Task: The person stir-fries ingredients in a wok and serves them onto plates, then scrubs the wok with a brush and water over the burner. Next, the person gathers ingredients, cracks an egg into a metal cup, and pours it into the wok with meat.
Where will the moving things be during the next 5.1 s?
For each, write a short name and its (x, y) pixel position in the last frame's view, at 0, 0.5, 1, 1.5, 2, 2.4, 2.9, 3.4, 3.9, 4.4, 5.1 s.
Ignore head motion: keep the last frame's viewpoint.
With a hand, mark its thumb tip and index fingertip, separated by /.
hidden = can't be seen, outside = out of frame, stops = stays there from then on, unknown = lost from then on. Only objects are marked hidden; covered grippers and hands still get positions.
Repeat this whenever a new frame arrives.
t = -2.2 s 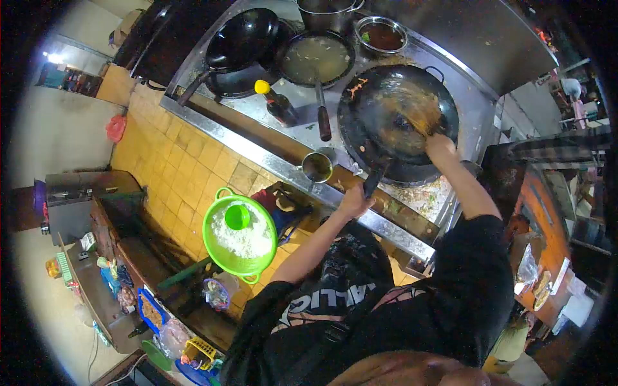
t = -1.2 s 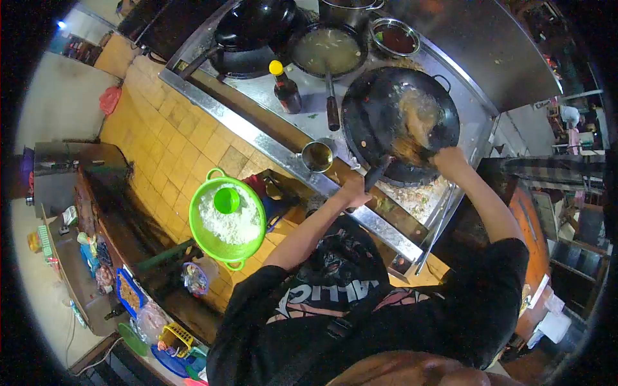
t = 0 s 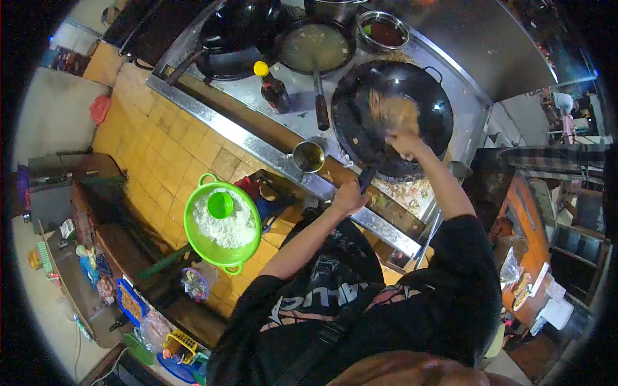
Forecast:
black wok with long handle: (396, 113) (395, 112) (394, 112) (394, 111) (392, 111) (394, 110) (393, 112) (396, 110) (394, 113) (392, 120) (374, 77)
bamboo wok brush: (386, 124) (379, 119) (376, 115) (373, 119) (374, 119) (378, 136) (375, 139) (378, 134) (389, 165) (403, 195) (410, 238)
left hand: (367, 193)/(356, 182) (366, 192)/(353, 183) (366, 190)/(354, 182) (364, 191)/(352, 183) (363, 192)/(352, 183) (364, 192)/(353, 181) (363, 191)/(352, 185) (364, 192)/(353, 185) (361, 193)/(352, 189) (355, 212)/(348, 213) (317, 193)/(319, 191)
right hand: (392, 140)/(392, 134) (389, 143)/(392, 138) (389, 143)/(390, 135) (390, 140)/(389, 136) (390, 141)/(391, 138) (396, 150)/(397, 142) (398, 150)/(399, 143) (397, 150)/(396, 140) (411, 163)/(411, 150) (421, 195)/(430, 178) (406, 224)/(420, 223)

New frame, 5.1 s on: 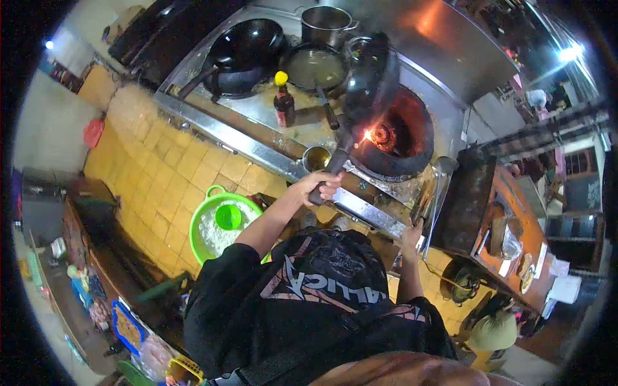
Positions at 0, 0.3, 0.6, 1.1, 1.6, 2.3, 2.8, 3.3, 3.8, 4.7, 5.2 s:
black wok with long handle: (371, 85) (359, 85) (384, 102) (379, 97) (392, 108) (391, 119) (397, 118) stops
bamboo wok brush: (421, 206) (434, 198) (442, 202) stops
steel ladle with dark grip: (323, 98) (323, 98) (323, 98) (323, 98) (323, 98) (323, 98) (315, 86) (324, 96) (341, 97) (395, 129) (394, 147)
left hand: (337, 175)/(338, 175) (326, 177)/(331, 174) (355, 188)/(355, 184) (341, 189)/(342, 184) (363, 193)/(360, 187) (375, 183)/(369, 179) (287, 232)/(284, 226) (291, 212)/(288, 207) (333, 208)/(329, 200) (376, 198)/(370, 198) (369, 196)/(365, 199)
right hand: (409, 215)/(420, 213) (403, 217)/(421, 213) (406, 232)/(420, 229) (404, 253)/(415, 250) (429, 234)/(438, 227) (342, 127)/(347, 121) (327, 99)/(327, 105) (340, 127)/(336, 130) (363, 143)/(364, 145) (403, 170)/(405, 164) (408, 191)/(403, 189)

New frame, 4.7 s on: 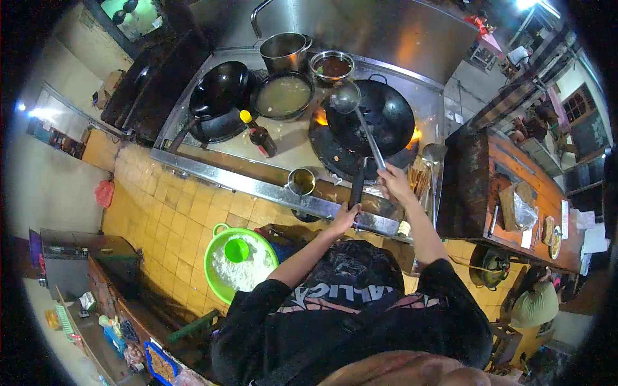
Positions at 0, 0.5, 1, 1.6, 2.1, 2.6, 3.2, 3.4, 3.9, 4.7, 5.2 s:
steel ladle with dark grip: (366, 132) (367, 150) (371, 150) (388, 136) (397, 132) (394, 129) (369, 130) (401, 118) (400, 127) (390, 147) (404, 150)
left hand: (362, 204)/(357, 205) (355, 204)/(353, 207) (335, 219)/(334, 217) (322, 223)/(321, 219) (318, 228)/(314, 216) (322, 231)/(317, 221) (319, 230)/(314, 222) (323, 230)/(319, 221) (331, 229)/(326, 218) (327, 230)/(321, 221) (324, 228)/(319, 218)
right hand: (380, 169)/(383, 164) (388, 189)/(384, 189) (397, 191)/(396, 190) (400, 178)/(406, 167) (402, 171)/(406, 163) (399, 172)/(405, 163) (393, 177)/(395, 170) (405, 169)/(411, 157) (403, 169)/(410, 157) (418, 183)/(417, 169) (410, 189)/(415, 173)

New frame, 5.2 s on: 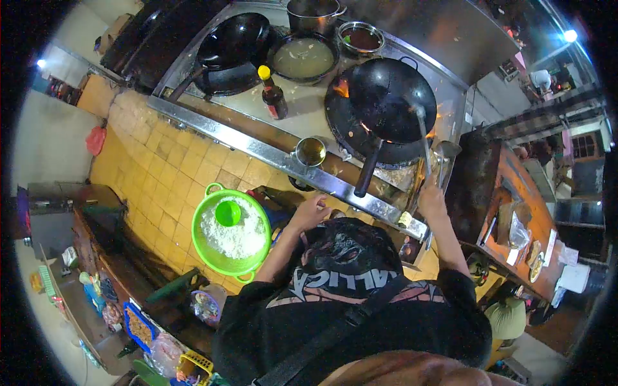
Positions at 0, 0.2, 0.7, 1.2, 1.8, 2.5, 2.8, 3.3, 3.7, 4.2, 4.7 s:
steel ladle with dark grip: (425, 143) (403, 136) (427, 145) (418, 140) (385, 131) (393, 79) (375, 48) (412, 73) (421, 98) (387, 47) (420, 115)
left hand: (330, 207)/(325, 194) (329, 209)/(324, 196) (331, 208)/(326, 196) (320, 208)/(316, 197) (316, 214)/(311, 203) (327, 212)/(325, 203) (295, 216)/(290, 213) (304, 198)/(299, 194) (306, 197)/(301, 198) (287, 220)/(285, 218) (293, 216)/(287, 212)
right hand: (424, 184)/(432, 169) (423, 190)/(426, 179) (422, 189)/(431, 176) (416, 176)/(420, 171) (404, 176)/(402, 178) (402, 113)/(402, 111) (376, 66)/(376, 72) (428, 96)/(424, 99) (435, 131)/(431, 130) (388, 73)/(393, 64) (420, 166)/(427, 149)

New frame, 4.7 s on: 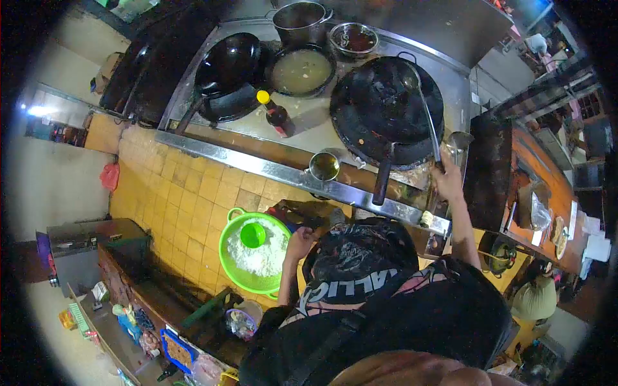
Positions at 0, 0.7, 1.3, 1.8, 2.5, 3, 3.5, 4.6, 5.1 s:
steel ladle with dark grip: (427, 114) (411, 128) (372, 51) (415, 77) (415, 137) (410, 153) (385, 57) hidden hidden
left hand: (316, 232)/(310, 229) (327, 238)/(321, 231) (316, 256)/(313, 259) (329, 283)/(329, 286) (336, 289)/(336, 290) (332, 310)/(334, 310) (339, 301)/(337, 301) outside/(364, 385) outside
right hand: (434, 166)/(439, 148) (415, 179)/(415, 168) (380, 72)/(382, 71) (432, 114)/(428, 106) (433, 185)/(432, 172) (434, 187)/(432, 185) (398, 99)/(400, 80) (310, 378)/(304, 375) outside

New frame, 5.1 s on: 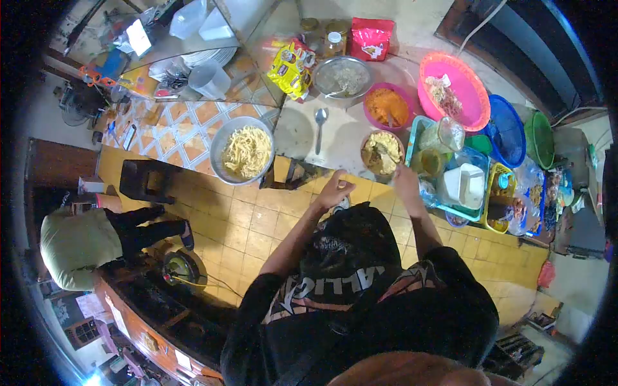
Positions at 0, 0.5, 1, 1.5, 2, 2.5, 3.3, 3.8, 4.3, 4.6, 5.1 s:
metal spoon: (389, 157) (377, 164) (395, 184) (417, 385) outside (427, 342) (395, 160) (380, 158) (380, 158) (380, 158) hidden
handful of pink meat pieces: hidden hidden hidden hidden hidden hidden hidden hidden (516, 215) (522, 240) outside
left hand: (353, 185)/(345, 169) (370, 174)/(359, 142) (356, 191)/(352, 183) (373, 289)/(372, 288) (393, 327)/(392, 322) (411, 325)/(407, 323) (396, 166)/(398, 168) (375, 181)/(378, 181) (365, 264)/(363, 258) (366, 238)/(364, 235) (403, 248)/(400, 246)
right hand: (396, 169)/(397, 165) (378, 176)/(377, 170) (403, 200)/(396, 196) (403, 384)/(405, 381) outside (413, 348)/(411, 346) (523, 225)/(525, 222) (506, 205)/(508, 201) (517, 208)/(520, 205) (526, 240)/(527, 236) outside

